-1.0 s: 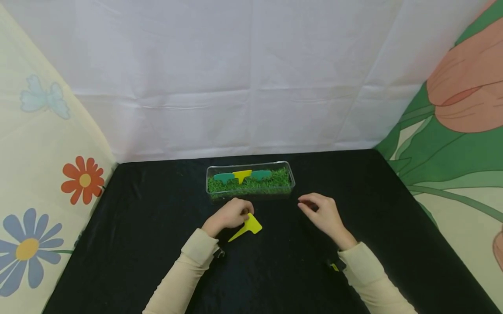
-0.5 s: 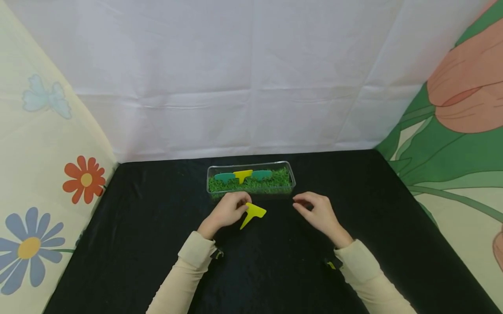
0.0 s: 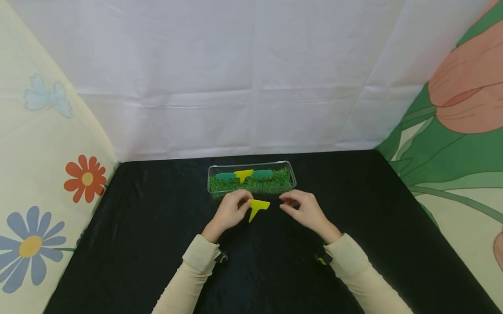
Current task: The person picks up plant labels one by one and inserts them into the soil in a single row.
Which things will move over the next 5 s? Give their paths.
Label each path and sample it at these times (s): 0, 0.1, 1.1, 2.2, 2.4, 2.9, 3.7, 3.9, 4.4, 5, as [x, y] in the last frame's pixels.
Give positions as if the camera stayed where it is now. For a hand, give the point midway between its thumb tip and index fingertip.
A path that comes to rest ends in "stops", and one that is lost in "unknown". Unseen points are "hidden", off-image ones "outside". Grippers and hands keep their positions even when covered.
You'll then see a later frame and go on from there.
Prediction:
yellow T-shaped plant label: [258, 206] [260, 206] [262, 205] [272, 200] [275, 197] [283, 180] [278, 172] stops
left hand: [263, 202] [264, 202] [266, 201] [212, 196] [207, 197] [202, 198] stops
right hand: [290, 203] [287, 203] [276, 202] [289, 198] [292, 194] [300, 177] [294, 168] stops

